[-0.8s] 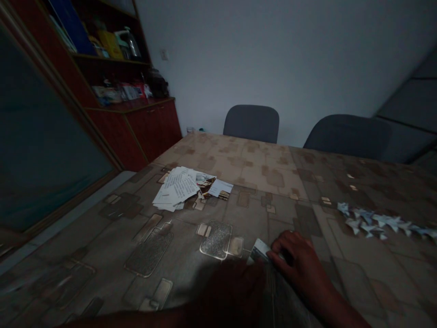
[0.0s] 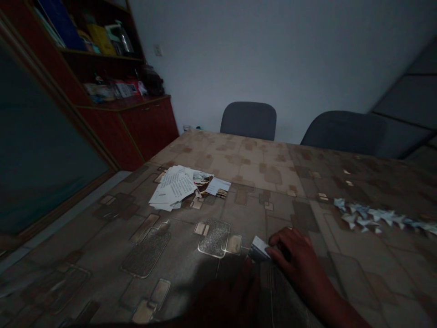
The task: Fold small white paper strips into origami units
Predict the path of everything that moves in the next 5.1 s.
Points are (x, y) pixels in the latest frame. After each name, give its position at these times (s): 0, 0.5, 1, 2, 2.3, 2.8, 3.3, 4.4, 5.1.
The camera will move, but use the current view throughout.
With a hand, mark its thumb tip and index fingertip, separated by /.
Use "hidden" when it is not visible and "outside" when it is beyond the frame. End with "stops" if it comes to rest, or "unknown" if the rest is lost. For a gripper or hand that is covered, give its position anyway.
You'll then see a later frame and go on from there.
small white printed paper square: (260, 250) (262, 250) (260, 250) (260, 250) (259, 252) (263, 249) (263, 251) (270, 255) (264, 261)
left hand: (253, 308)/(256, 277) (253, 305)/(255, 278) (254, 300)/(255, 278) (255, 285)/(264, 269) (232, 299)/(245, 274) (246, 261)/(249, 260) (246, 260)/(246, 262) (239, 247)/(244, 252) (252, 252)/(252, 258)
right hand: (270, 248)/(272, 251) (272, 248)/(274, 224) (277, 249)/(277, 225) (283, 249)/(279, 225) (283, 250)/(278, 225) (279, 252)/(269, 245) (275, 258)/(265, 246) (283, 244)/(283, 259) (288, 247)/(285, 256)

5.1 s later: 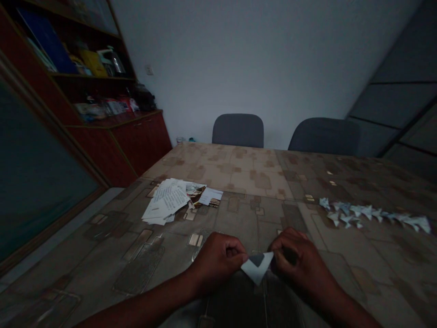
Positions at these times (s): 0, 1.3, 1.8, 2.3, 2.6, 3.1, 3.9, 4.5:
small white printed paper square: (257, 266) (256, 249) (257, 252) (258, 251) (257, 253) (260, 258) (256, 269) (253, 259)
left hand: (245, 257)/(245, 264) (248, 255)/(247, 249) (246, 256)/(250, 253) (246, 255)/(250, 252) (246, 256)/(247, 259) (247, 259)/(253, 264) (243, 279)/(246, 273) (239, 269)/(241, 271)
right hand: (279, 250)/(276, 258) (272, 252)/(274, 265) (269, 254)/(272, 267) (269, 257)/(273, 268) (268, 257)/(274, 271) (272, 255)/(273, 265) (270, 270)/(266, 274) (264, 261)/(272, 271)

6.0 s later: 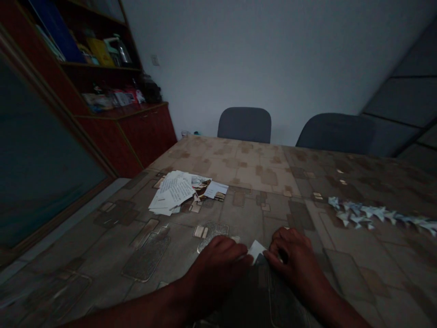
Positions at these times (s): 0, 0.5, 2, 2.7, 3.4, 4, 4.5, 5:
left hand: (245, 268)/(249, 266) (246, 264)/(246, 256) (248, 309)/(254, 263) (247, 308)/(253, 262) (246, 304)/(251, 260) (241, 306)/(245, 263) (236, 305)/(242, 263) (247, 267)/(245, 262)
right hand: (269, 251)/(274, 259) (266, 252)/(272, 258) (263, 252)/(267, 259) (266, 255)/(266, 252) (287, 260)/(280, 245) (274, 269)/(263, 264) (262, 260)/(262, 253) (274, 264)/(261, 252)

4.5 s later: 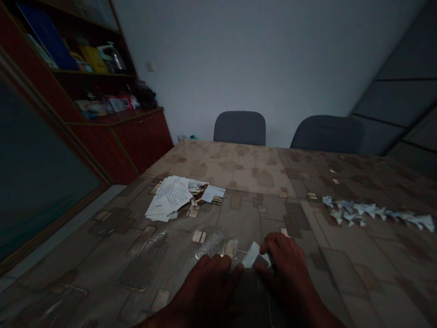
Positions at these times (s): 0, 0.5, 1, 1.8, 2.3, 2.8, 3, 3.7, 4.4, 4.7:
small white printed paper square: (255, 257) (257, 254) (255, 249) (259, 266) (261, 260) (260, 264) (259, 264) (253, 263) (252, 274) (252, 262)
left hand: (236, 311)/(241, 267) (246, 270)/(244, 265) (246, 258)/(244, 261) (250, 258)/(256, 264) (241, 251)/(244, 256) (252, 255)/(253, 259) (249, 255)/(249, 262) (251, 252)/(244, 256) (249, 261)/(246, 267) (252, 243)/(248, 260)
right hand: (261, 263)/(260, 256) (273, 266)/(259, 254) (265, 263)/(259, 259) (266, 255)/(265, 266) (272, 245)/(276, 263) (270, 253)/(269, 263) (277, 254)/(275, 262) (265, 264)/(260, 258) (264, 268)/(261, 273) (267, 261)/(264, 269)

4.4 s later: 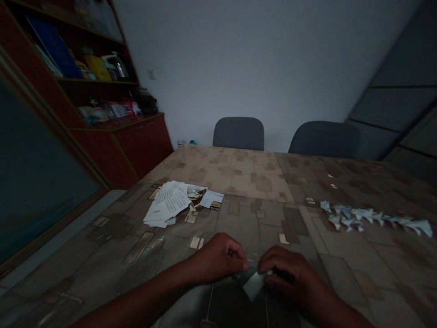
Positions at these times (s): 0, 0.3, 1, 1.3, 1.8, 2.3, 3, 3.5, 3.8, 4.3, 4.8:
small white printed paper square: (251, 282) (250, 269) (256, 259) (256, 261) (267, 249) (264, 255) (260, 255) (260, 261) (259, 256) (257, 255) (255, 256)
left hand: (247, 268)/(245, 274) (250, 249)/(246, 266) (249, 250)/(249, 228) (248, 250)/(248, 226) (248, 253)/(249, 245) (249, 258)/(255, 262) (245, 260)/(251, 263) (254, 274)/(252, 273) (251, 265)/(251, 261) (251, 277)/(256, 269) (257, 299)/(258, 270)
right hand: (262, 275)/(260, 280) (265, 267)/(263, 276) (275, 258)/(271, 263) (271, 266)/(257, 260) (282, 255)/(275, 258) (280, 261)/(274, 261) (278, 263)/(267, 265) (275, 277)/(265, 271) (269, 261)/(268, 269) (267, 255)/(268, 258) (266, 254)/(269, 258)

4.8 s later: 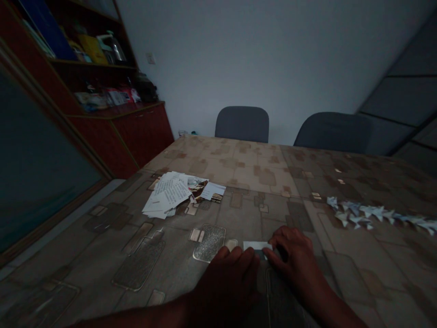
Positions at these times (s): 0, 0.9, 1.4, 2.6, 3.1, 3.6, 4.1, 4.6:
small white printed paper square: (257, 250) (257, 249) (258, 249) (259, 248) (258, 246) (260, 257) (266, 252) (260, 255)
left hand: (257, 293)/(259, 264) (255, 297)/(260, 262) (257, 297)/(261, 259) (246, 275)/(250, 261) (249, 251)/(247, 253) (250, 253)/(257, 257) (250, 241)/(254, 235) (250, 250)/(250, 257)
right hand: (268, 248)/(271, 252) (268, 248)/(269, 249) (268, 251)/(267, 226) (272, 255)/(262, 242) (266, 259)/(261, 253) (269, 253)/(268, 262) (281, 244)/(281, 256) (289, 240)/(290, 252)

